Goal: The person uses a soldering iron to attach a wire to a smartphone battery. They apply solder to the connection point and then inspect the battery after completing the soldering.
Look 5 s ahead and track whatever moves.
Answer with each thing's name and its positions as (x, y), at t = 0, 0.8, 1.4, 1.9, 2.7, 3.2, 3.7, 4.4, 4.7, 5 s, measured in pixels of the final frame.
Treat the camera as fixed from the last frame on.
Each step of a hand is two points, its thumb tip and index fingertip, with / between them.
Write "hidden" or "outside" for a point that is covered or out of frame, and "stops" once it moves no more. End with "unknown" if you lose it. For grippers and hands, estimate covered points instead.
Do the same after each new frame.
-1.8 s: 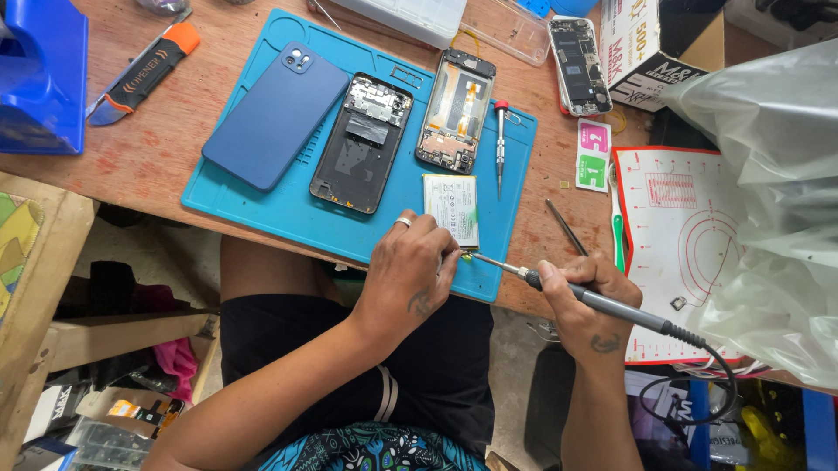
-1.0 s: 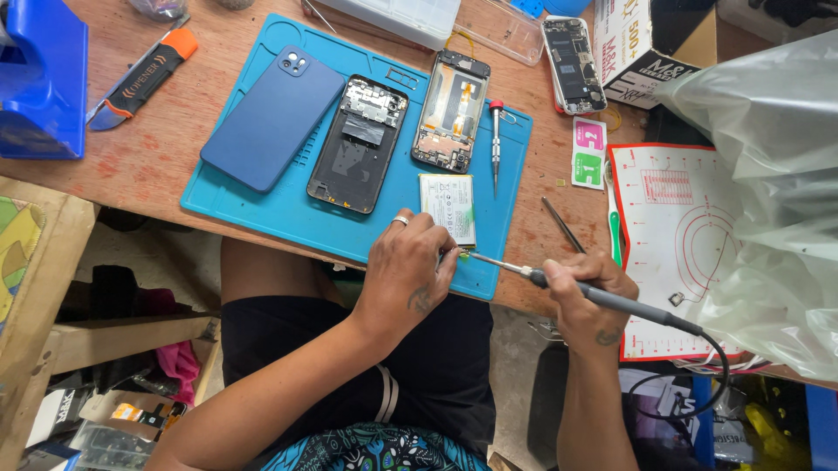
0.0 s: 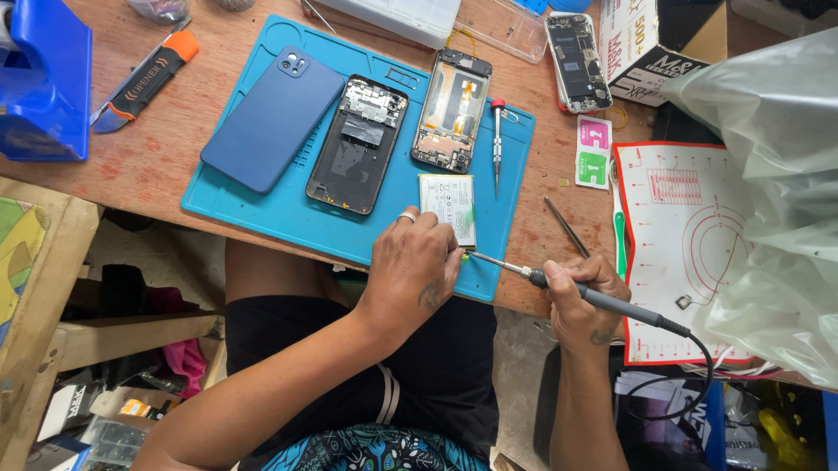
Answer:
left hand: (460, 254)/(446, 256) (459, 251)/(445, 251) (455, 248)/(440, 250) (455, 246)/(440, 249) (455, 248)/(443, 250) (456, 247)/(447, 248) (451, 274)/(447, 271) (455, 250)/(447, 250) (456, 253)/(441, 244) (448, 264)/(434, 259)

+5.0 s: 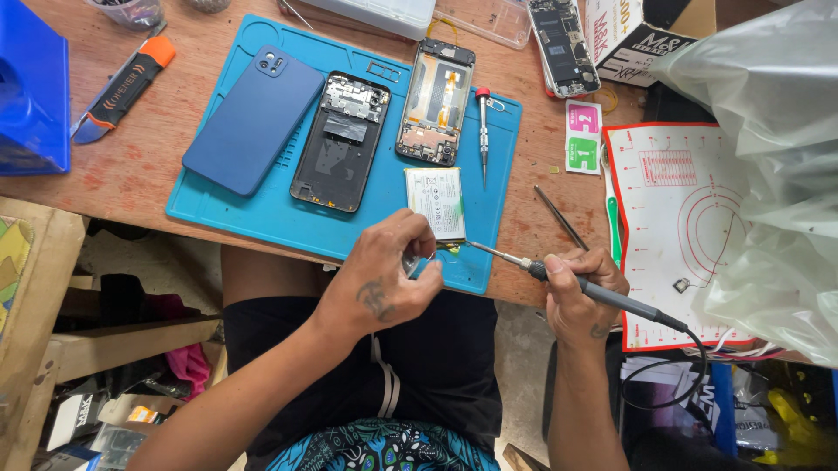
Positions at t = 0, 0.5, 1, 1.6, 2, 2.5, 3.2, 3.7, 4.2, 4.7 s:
left hand: (436, 260)/(422, 255) (447, 253)/(438, 247) (447, 245)/(434, 245) (450, 239)/(435, 240) (448, 239)/(434, 239) (450, 238)/(434, 240) (449, 239)/(434, 240) (449, 238)/(435, 237) stops

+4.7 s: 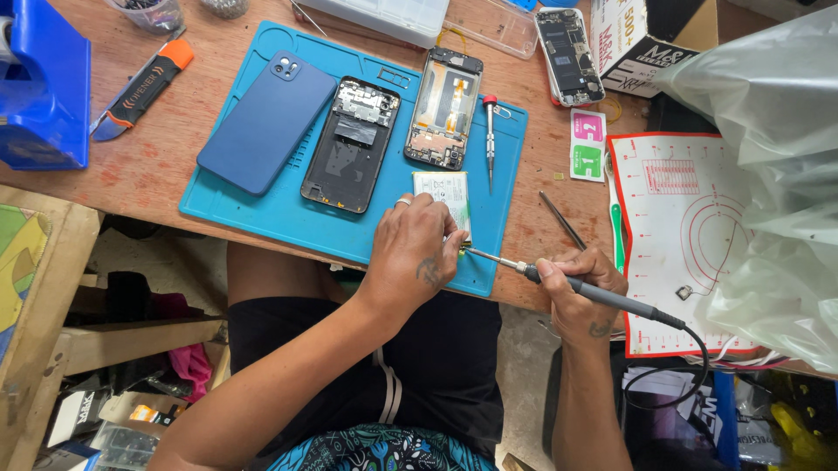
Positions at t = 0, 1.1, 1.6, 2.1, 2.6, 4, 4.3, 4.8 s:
left hand: (463, 236)/(447, 238) (463, 237)/(448, 238) (464, 235)/(449, 237) (414, 191)/(403, 192) (413, 198)/(402, 185) (435, 277)/(445, 245) stops
right hand: (545, 263)/(562, 272) (546, 260)/(565, 272) (544, 262)/(561, 273) (546, 264)/(565, 276) (558, 266)/(576, 274) (539, 287)/(551, 279) stops

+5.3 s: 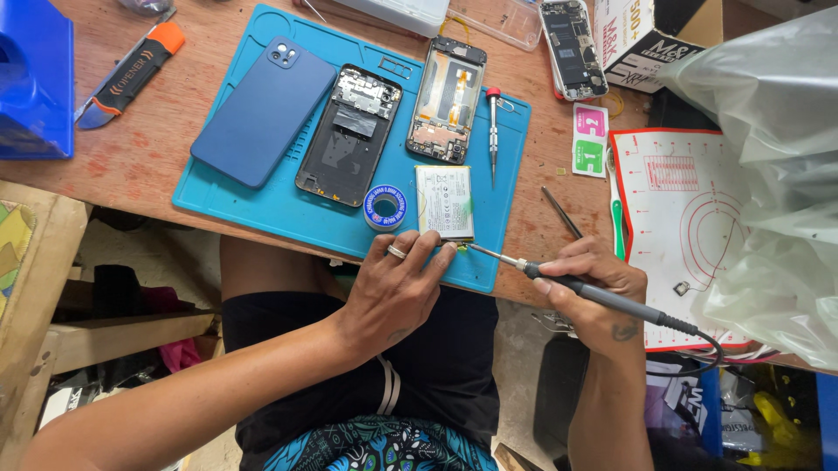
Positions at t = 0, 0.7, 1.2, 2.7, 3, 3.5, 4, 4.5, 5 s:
grey soldering iron: (584, 289) (593, 272) (589, 263) (586, 272) stops
right hand: (543, 282)/(548, 267) (563, 263)/(570, 255) (559, 248)/(568, 250) (551, 256)/(564, 256) (546, 259)/(562, 258) (555, 258)/(567, 259) (549, 259)/(563, 260) stops

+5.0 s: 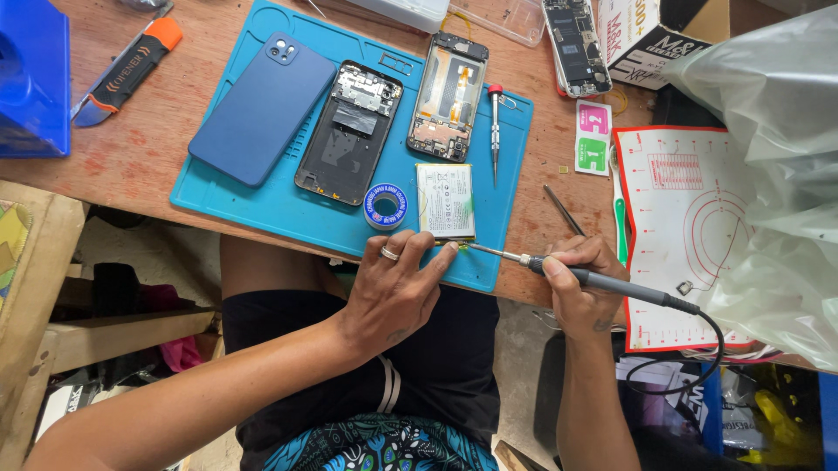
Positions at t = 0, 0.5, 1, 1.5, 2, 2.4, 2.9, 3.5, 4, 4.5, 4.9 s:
grey soldering iron: (585, 277) (585, 281) (590, 282) (588, 280) (587, 282) (591, 283) (591, 286) (573, 320) stops
right hand: (548, 261)/(566, 264) (547, 263)/(564, 265) (554, 264)/(570, 266) (552, 262)/(568, 264) (546, 265)/(561, 266) (553, 265)/(569, 268) (550, 271)/(566, 268) (538, 304)/(551, 293) stops

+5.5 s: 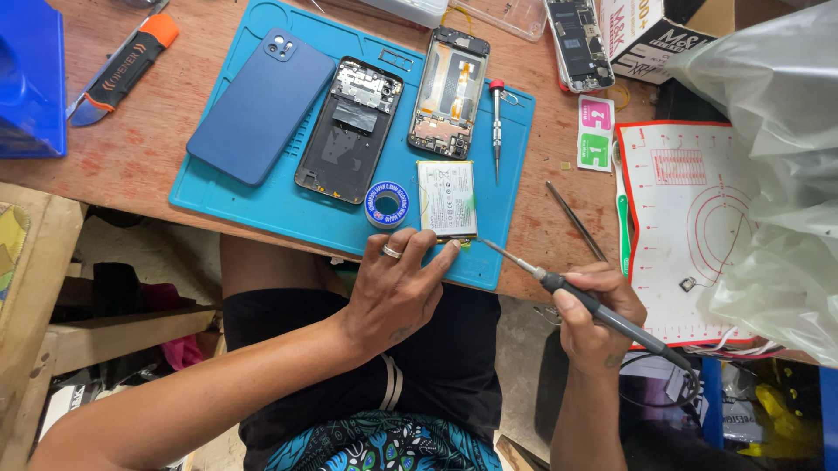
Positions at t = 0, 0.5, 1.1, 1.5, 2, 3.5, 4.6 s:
grey soldering iron: (592, 306) (584, 296) (584, 293) (581, 299) (578, 300) (578, 305) (583, 292)
right hand: (558, 291)/(571, 280) (558, 275)/(572, 279) (557, 271)/(571, 280) (554, 277)/(570, 283) (548, 280)/(567, 284) (542, 292)/(557, 284) (550, 283)/(563, 277)

